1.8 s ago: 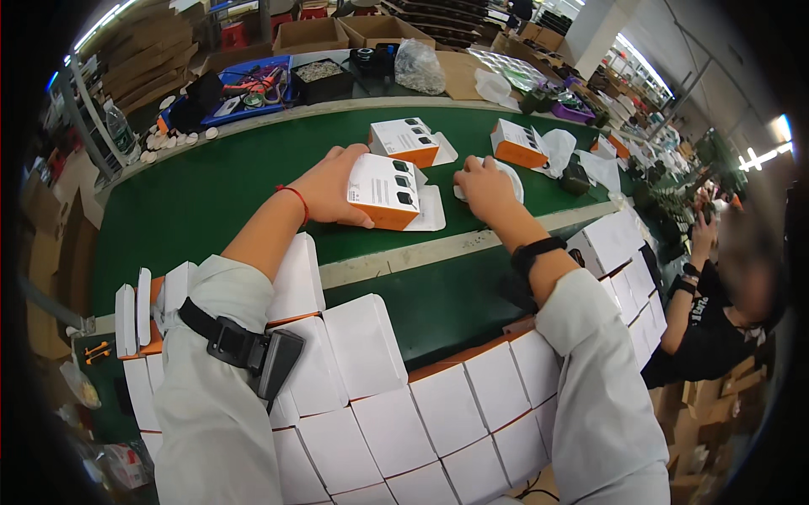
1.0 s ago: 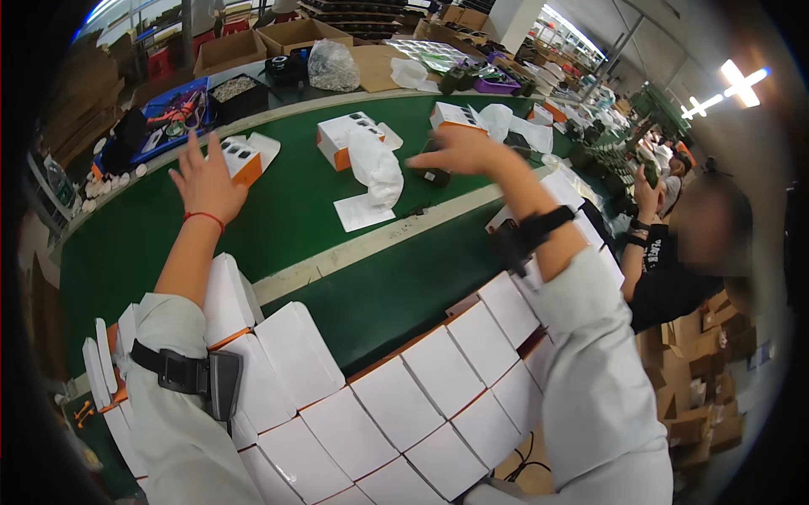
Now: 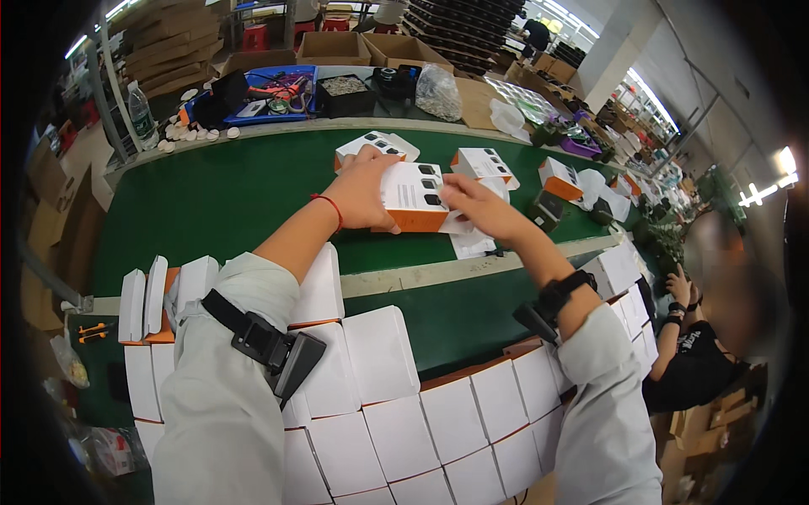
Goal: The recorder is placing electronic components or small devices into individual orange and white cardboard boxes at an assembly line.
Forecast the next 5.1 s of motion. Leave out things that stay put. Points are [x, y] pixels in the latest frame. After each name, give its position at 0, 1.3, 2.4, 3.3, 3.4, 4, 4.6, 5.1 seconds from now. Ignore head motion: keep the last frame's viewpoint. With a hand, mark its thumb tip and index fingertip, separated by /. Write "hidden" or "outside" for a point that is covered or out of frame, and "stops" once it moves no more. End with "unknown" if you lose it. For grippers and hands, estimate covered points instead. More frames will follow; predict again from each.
orange and white box: [412, 196] [405, 185] [358, 148] stops
orange and white box: hidden [603, 272] [519, 237] [403, 209] [405, 208] [405, 201] [443, 189] [372, 190]
white plastic bag: hidden [456, 190] [596, 211] stops
white plastic bag: hidden hidden hidden [457, 215] [453, 212] [514, 197] [479, 213] [516, 176]
left hand: [392, 234]/[393, 160] [385, 218]/[407, 148] [383, 211]/[390, 162] [363, 246]/[371, 176] [366, 241]/[374, 171] [366, 233]/[373, 163] [388, 225]/[409, 151] [318, 213]/[326, 162]
right hand: [444, 196]/[445, 181] [441, 206]/[446, 189] [529, 250]/[522, 205] [472, 209]/[484, 192] [457, 206]/[471, 181] [516, 208]/[517, 197] [446, 205]/[458, 195] [465, 164]/[490, 142]

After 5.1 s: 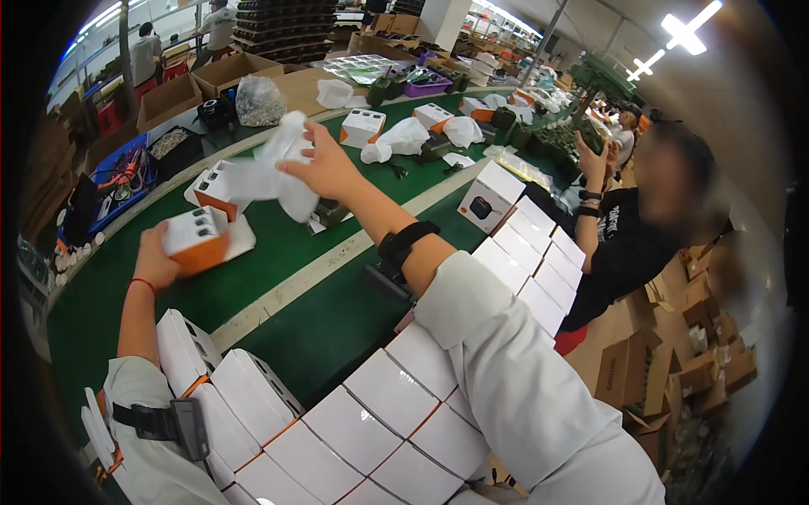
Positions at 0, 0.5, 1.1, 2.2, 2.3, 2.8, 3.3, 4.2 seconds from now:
orange and white box: [197, 240] [311, 134] stops
orange and white box: [490, 196] [493, 203] [230, 210] [232, 236] [235, 234] [222, 218] [238, 219] [127, 245]
white plastic bag: [276, 170] [307, 154] stops
white plastic bag: hidden hidden hidden [317, 195] [325, 189] [258, 179] [293, 212] [327, 181]
left hand: [188, 274]/[177, 222] [216, 260]/[217, 228] [201, 231]/[215, 190] [228, 265]/[206, 203] [229, 265]/[209, 202] [219, 256]/[198, 190] [232, 256]/[219, 184] [214, 275]/[195, 262]
right hand: [286, 163]/[309, 127] [492, 208]/[503, 170] [269, 199]/[275, 155] [323, 201]/[344, 171] [327, 206]/[341, 178] [264, 166]/[275, 160] [294, 196]/[295, 182] [264, 274]/[252, 247]

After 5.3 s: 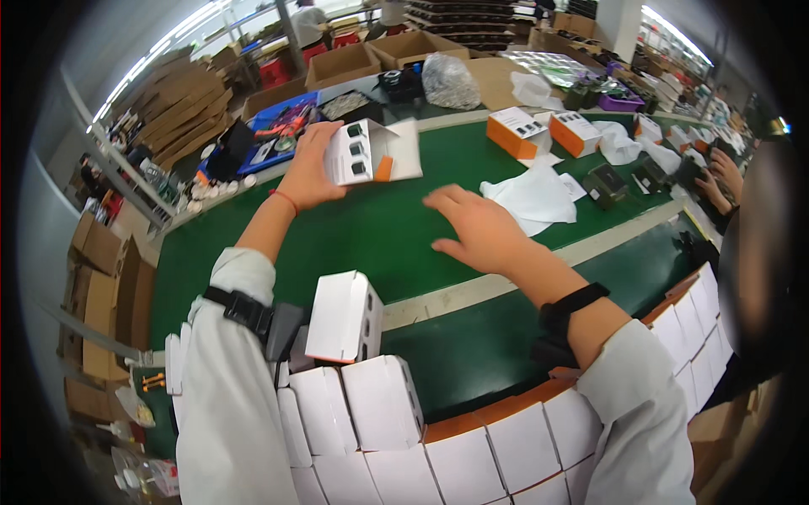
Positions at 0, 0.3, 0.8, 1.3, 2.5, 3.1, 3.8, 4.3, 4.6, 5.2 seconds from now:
orange and white box: [360, 151] [406, 165] [372, 199] stops
orange and white box: [344, 317] [344, 317] [344, 317] [340, 306] [344, 234] [345, 243] [338, 251] [338, 252] [337, 242] [294, 260]
white plastic bag: hidden hidden hidden hidden hidden [319, 249] [424, 226] [382, 175] [322, 205] [347, 261]
left hand: [343, 187]/[336, 126] [363, 194]/[373, 127] [344, 173]/[333, 107] [307, 214]/[313, 189] [333, 280]/[315, 200] [330, 289]/[312, 217] [324, 295]/[316, 221] [326, 292]/[318, 217] [335, 283]/[328, 208] [301, 214]/[287, 195]
right hand: [445, 244]/[436, 205] [438, 220]/[420, 188] [443, 221]/[436, 202] [355, 302]/[304, 278] [346, 255]/[361, 259] [367, 235]/[370, 228] [466, 200]/[476, 190] [426, 191]/[422, 178] [352, 254]/[357, 210] [342, 387]/[322, 316]

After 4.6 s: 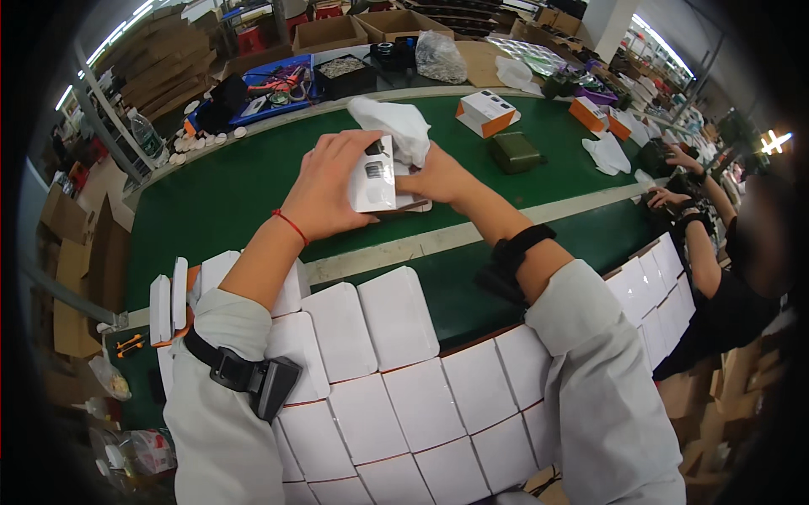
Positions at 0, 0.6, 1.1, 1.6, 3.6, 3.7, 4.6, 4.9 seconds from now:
orange and white box: [375, 174] [311, 198] [449, 121] stops
orange and white box: [398, 317] [398, 317] [389, 213] [368, 175] [263, 187] stops
orange and white box: [340, 331] [340, 331] [340, 331] [340, 331] [340, 331] [340, 331] [356, 233] [366, 206]
white plastic bag: [394, 126] [581, 137] stops
left hand: [367, 216]/[376, 139] [335, 147]/[318, 129] [367, 180]/[367, 181] [374, 224]/[357, 139] [331, 154]/[326, 131] [325, 132]/[320, 119] [347, 148]/[349, 149] [367, 242]/[354, 168]
right hand: [381, 190]/[383, 152] [391, 311]/[355, 246] [378, 230]/[389, 179] [398, 148]/[408, 155] [414, 178]/[420, 151] [397, 229]/[401, 202] [388, 197]/[400, 188] [422, 174]/[427, 161]

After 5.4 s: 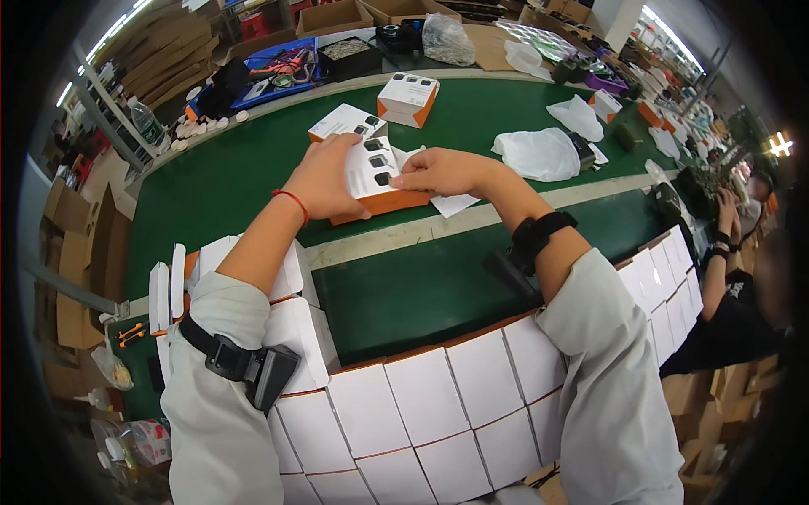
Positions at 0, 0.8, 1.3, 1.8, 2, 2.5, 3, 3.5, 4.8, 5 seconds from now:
orange and white box: [379, 174] [371, 172] [399, 158] [222, 186] stops
orange and white box: [303, 342] [303, 342] [303, 342] [303, 342] [311, 361] [390, 228] [419, 164] [369, 183] [382, 158] [376, 162]
white plastic bag: hidden [426, 139] [445, 159] [579, 151] stops
white plastic bag: hidden hidden hidden hidden hidden hidden hidden hidden [425, 144] [472, 101]
left hand: [365, 214]/[359, 139] [356, 208]/[362, 137] [374, 199]/[384, 124] [310, 120]/[308, 103] [290, 91]/[318, 98] [319, 102]/[336, 118] [378, 228]/[348, 151] [360, 230]/[342, 150] [373, 199]/[372, 119] [361, 202]/[350, 126]
right hand: [393, 180]/[407, 182] [432, 131]/[442, 123] [418, 165]/[424, 141] [362, 211]/[344, 175] [323, 329]/[294, 323] [407, 137]/[418, 141] [421, 159]/[449, 141] [393, 164]/[389, 147] [424, 146]/[433, 135] [461, 104]/[480, 98]

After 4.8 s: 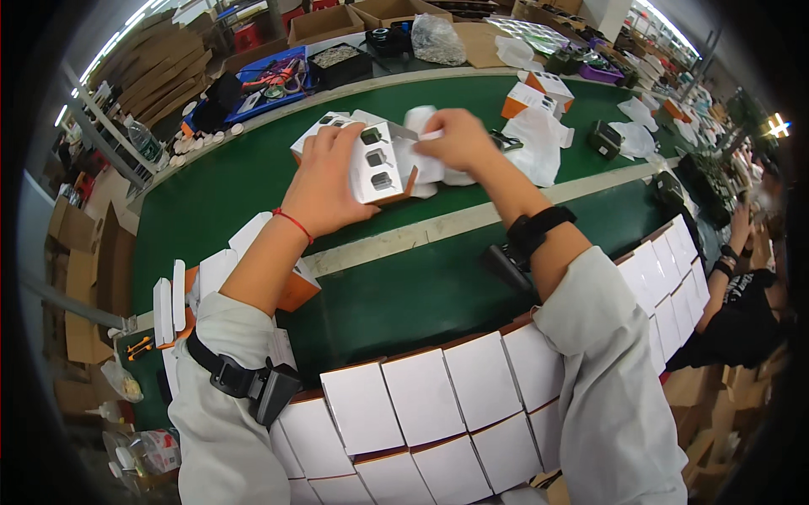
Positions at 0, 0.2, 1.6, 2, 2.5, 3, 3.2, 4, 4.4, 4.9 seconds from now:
orange and white box: [379, 162] [374, 166] [486, 131] stops
orange and white box: [286, 271] [286, 271] [335, 216] [334, 182] [331, 197] [317, 194] [315, 174] [239, 191] stops
orange and white box: [216, 271] [216, 271] [216, 271] [216, 271] [216, 271] [216, 271] [216, 271] [234, 286] [323, 240] [348, 215]
white plastic bag: [425, 145] [471, 99] [498, 93] stops
white plastic bag: hidden hidden hidden hidden [369, 174] [421, 149] [378, 139] [413, 124] stops
left hand: [374, 204]/[369, 123] [363, 207]/[347, 131] [338, 175]/[301, 151] [348, 222]/[323, 146] [336, 232]/[319, 168] [311, 236]/[307, 163] [305, 213]/[300, 141] [254, 313]/[226, 257] [310, 217]/[305, 163] [373, 226]/[312, 171]
right hand: [424, 147]/[433, 135] [459, 103]/[479, 95] [371, 180]/[384, 173] [354, 153]/[360, 125] [425, 169]/[430, 169] [407, 149]/[402, 140] [400, 124]/[401, 110] [370, 186]/[375, 136] [341, 243]/[319, 165] [380, 152]/[383, 115]

